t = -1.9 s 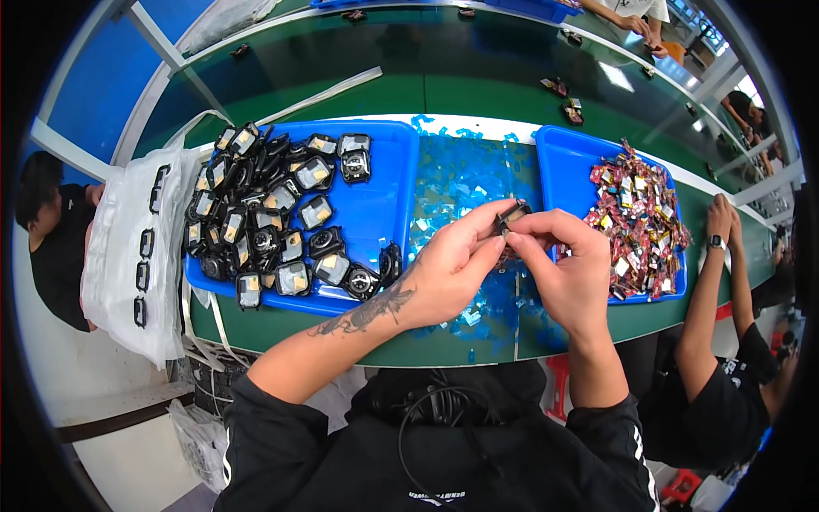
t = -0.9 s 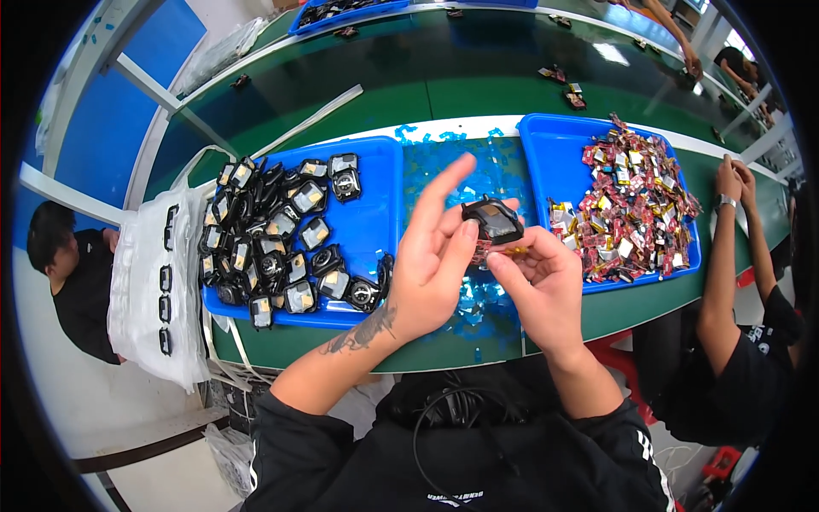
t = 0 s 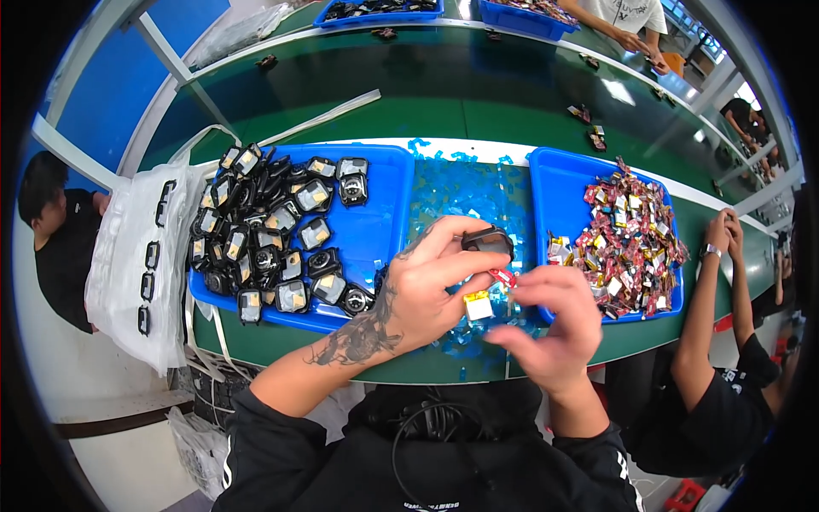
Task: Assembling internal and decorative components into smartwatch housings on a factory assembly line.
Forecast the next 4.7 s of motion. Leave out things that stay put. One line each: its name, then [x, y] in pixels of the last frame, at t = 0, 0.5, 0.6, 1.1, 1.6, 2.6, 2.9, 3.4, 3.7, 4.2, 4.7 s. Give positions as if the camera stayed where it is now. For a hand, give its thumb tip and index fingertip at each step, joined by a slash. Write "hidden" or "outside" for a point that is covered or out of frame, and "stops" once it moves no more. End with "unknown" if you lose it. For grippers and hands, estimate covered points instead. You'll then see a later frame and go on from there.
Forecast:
black smartwatch housing: [488, 243] [499, 265] [500, 266] [500, 289] [495, 288] [463, 266] [472, 105] [498, 113] stops
red circuit board with battery: [494, 287] [514, 295] [515, 300] [521, 289] [514, 287] [464, 267] [468, 100] [496, 106] stops
black smartwatch housing: [353, 189] [353, 189] [353, 189] [353, 189] [353, 189] [353, 189] [371, 191] [401, 193] [423, 196] [443, 212] [476, 246]
red circuit board with battery: hidden hidden hidden hidden hidden hidden hidden hidden hidden [594, 238] [512, 282]
left hand: [482, 276]/[501, 257] [491, 284]/[509, 272] [493, 291]/[509, 276] [505, 304]/[506, 297] [506, 299]/[508, 293] [495, 276]/[494, 229] [373, 196]/[359, 170] [356, 203]/[352, 165] [410, 198]/[423, 168] [470, 257]/[482, 229] [498, 300]/[497, 283]
right hand: [513, 306]/[524, 289] [527, 287]/[526, 272] [531, 284]/[531, 275] [526, 299]/[534, 282] [520, 300]/[535, 278] [507, 271]/[527, 229] [474, 118]/[490, 96] [543, 123]/[547, 127] [558, 253]/[564, 238] [582, 243]/[594, 233] [515, 284]/[514, 278]

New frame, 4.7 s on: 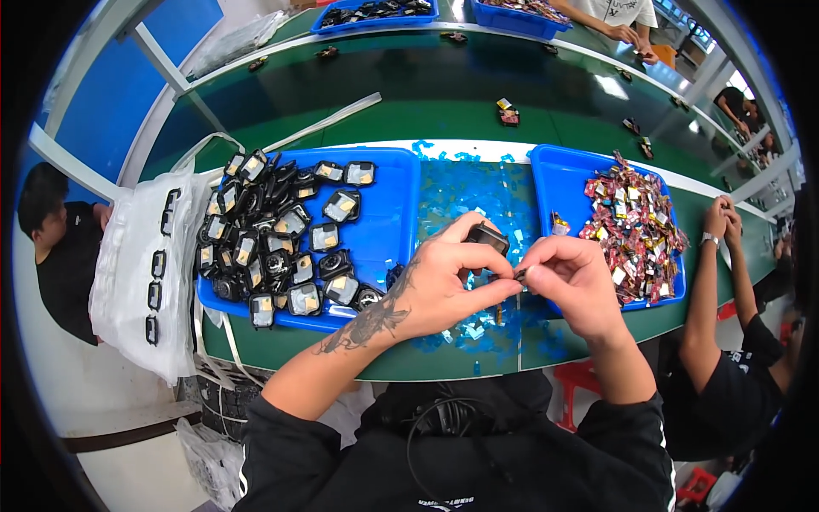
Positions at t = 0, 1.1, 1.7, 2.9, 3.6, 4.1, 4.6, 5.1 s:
black smartwatch housing: [486, 241] [490, 249] [483, 222] [504, 221] [521, 241] [507, 227] [502, 242] [510, 242]
red circuit board with battery: [522, 274] [519, 271] [511, 247] [500, 252] [503, 276] [519, 268] [516, 267] [513, 265]
left hand: [509, 292]/[508, 275] [502, 277]/[498, 267] [490, 251]/[507, 227] [494, 251]/[502, 207] [497, 257]/[514, 220] [497, 266]/[520, 234] [493, 268]/[505, 248] [511, 285]/[520, 261]
right hand: [526, 275]/[525, 270] [517, 268]/[516, 273] [537, 231]/[532, 226] [506, 238]/[509, 228] [508, 254]/[536, 231] [511, 282]/[519, 261] [525, 265]/[524, 256] [521, 274]/[536, 248]

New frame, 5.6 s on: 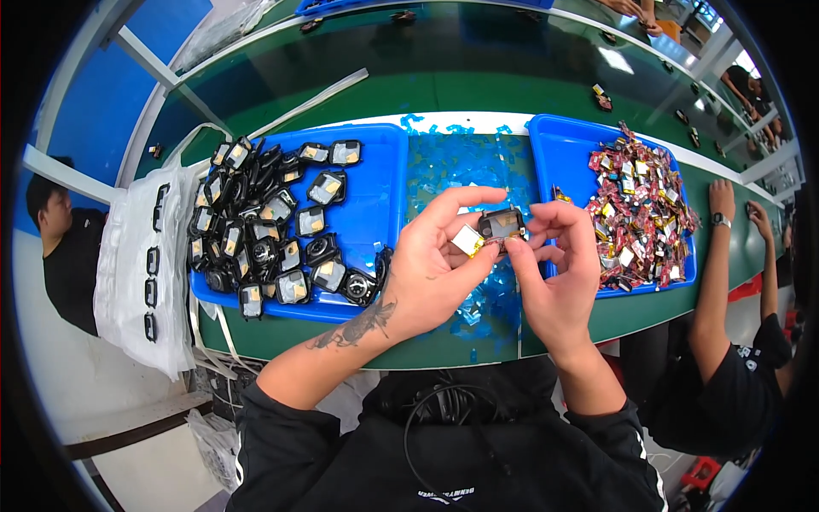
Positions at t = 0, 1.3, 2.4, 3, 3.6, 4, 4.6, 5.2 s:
black smartwatch housing: [502, 225] [576, 90] stops
red circuit board with battery: [496, 242] [567, 88] stops
black smartwatch housing: [346, 152] [375, 180] [452, 275] [454, 238] [446, 220] [455, 201] [486, 213] [509, 214]
red circuit board with battery: hidden hidden [503, 278] [498, 238] [491, 260] [528, 220] [500, 244] [509, 252]
left hand: [497, 251]/[500, 194] [373, 197]/[362, 169] [487, 279]/[497, 266] [495, 248]/[492, 240] [493, 238]/[487, 237] [451, 187]/[478, 178] [488, 225]/[504, 190] [493, 240]/[509, 199]
right hand: [513, 243]/[536, 212] [561, 204]/[561, 196] [517, 257]/[509, 266] [515, 230]/[517, 226] [511, 233]/[506, 209] [539, 237]/[551, 218] [510, 223]/[512, 209] [513, 236]/[517, 227]

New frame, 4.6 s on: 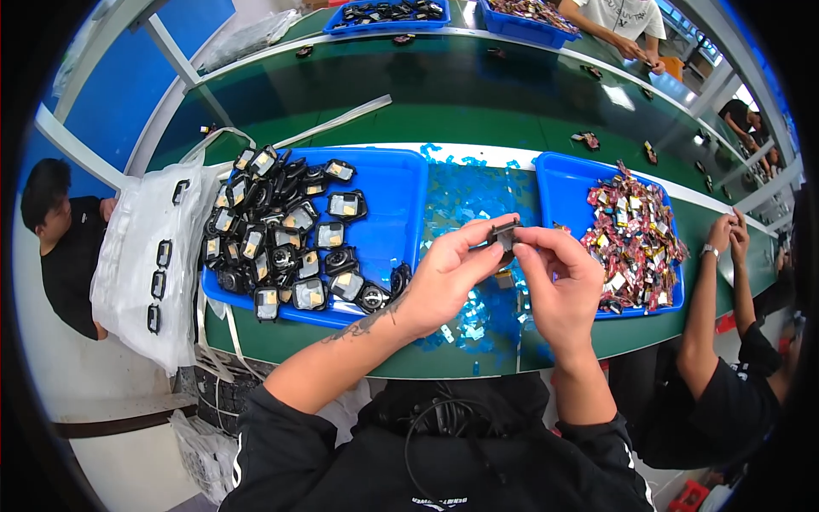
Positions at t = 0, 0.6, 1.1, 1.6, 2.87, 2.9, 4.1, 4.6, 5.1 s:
black smartwatch housing: [500, 237] [526, 237] [542, 248] [523, 237] [543, 264] [544, 264] [509, 125] [529, 123] [529, 123]
red circuit board with battery: [508, 266] [524, 270] [528, 277] [530, 270] [537, 271] [538, 271] [502, 120] [524, 118] [524, 118]
black smartwatch housing: hidden hidden hidden hidden hidden hidden hidden [452, 215] [477, 264]
left hand: [499, 249]/[513, 218] [503, 262]/[518, 227] [505, 267]/[524, 234] [490, 247]/[517, 231] [513, 284]/[527, 250] [514, 286]/[528, 250] [348, 210]/[348, 191] [456, 204]/[459, 188] [507, 281]/[523, 261]
right hand: [518, 248]/[521, 235] [520, 260]/[525, 251] [523, 264]/[552, 269] [528, 290]/[535, 272] [528, 278]/[549, 251] [530, 279]/[551, 251] [506, 131]/[522, 112] [567, 243]/[568, 234] [557, 283]/[556, 274]

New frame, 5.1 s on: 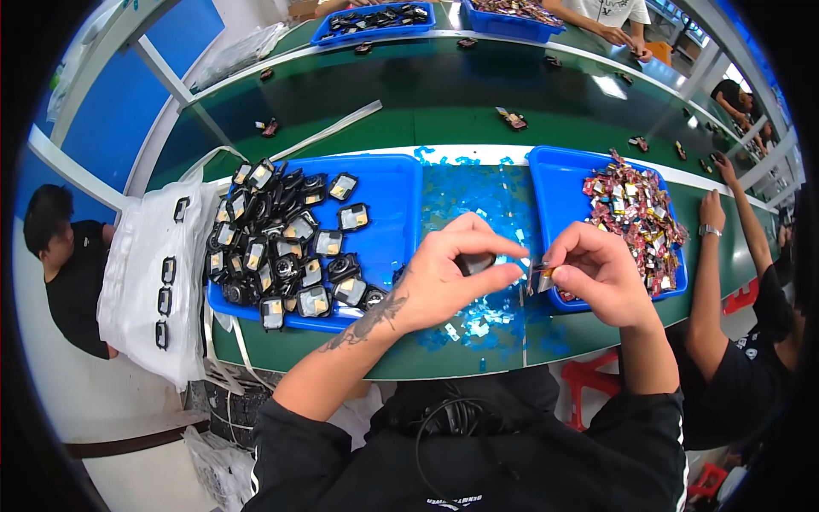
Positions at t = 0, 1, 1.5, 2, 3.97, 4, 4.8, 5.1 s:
black smartwatch housing: [475, 261] [479, 273] [483, 285] [471, 264] [513, 234] [513, 234] [519, 241] [525, 250]
red circuit board with battery: [541, 275] [522, 278] [524, 284] [514, 261] [511, 275] [511, 275] [512, 281] [514, 284]
left hand: [505, 276]/[519, 255] [512, 277]/[512, 267] [514, 291]/[513, 278] [506, 265]/[503, 256] [504, 260]/[512, 223] [504, 260]/[512, 223] [503, 263]/[513, 227] [505, 270]/[520, 235]
right hand: [554, 273]/[553, 265] [533, 264]/[530, 265] [530, 270]/[528, 280] [526, 252]/[520, 239] [513, 251]/[519, 246] [513, 252]/[519, 246] [524, 256]/[529, 258] [525, 264]/[548, 256]

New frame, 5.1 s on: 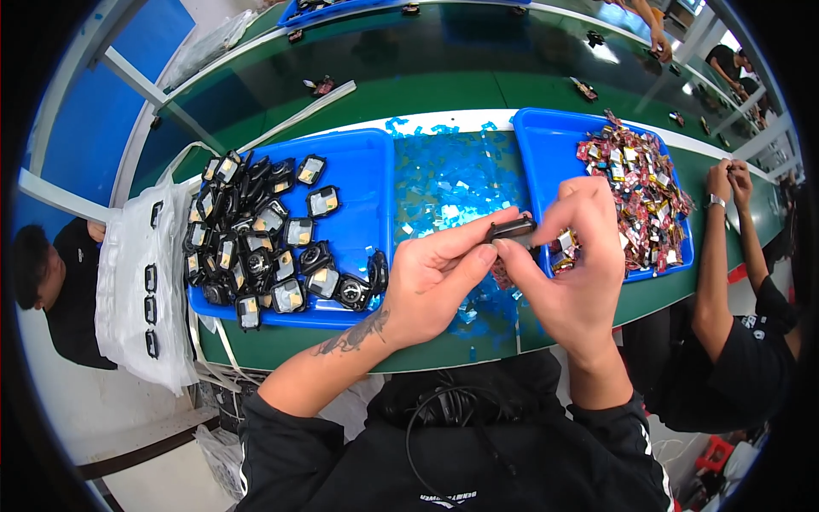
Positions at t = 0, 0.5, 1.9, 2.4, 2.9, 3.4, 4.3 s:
black smartwatch housing: [512, 229] [497, 209] [490, 237] [487, 230] [490, 231] [492, 255] [505, 241]
red circuit board with battery: [500, 269] [489, 246] [503, 268] [500, 267] [499, 270] [512, 252] [520, 238]
left hand: [490, 252]/[506, 210] [475, 223]/[487, 181] [485, 259]/[495, 242] [487, 257]/[492, 241] [488, 261]/[493, 242] [505, 270]/[498, 268] [500, 262]/[512, 217]
right hand: [513, 245]/[538, 237] [482, 268]/[499, 237] [510, 270]/[515, 250] [511, 268]/[514, 247] [511, 267]/[518, 259] [527, 264]/[532, 246] [516, 248]/[545, 226]

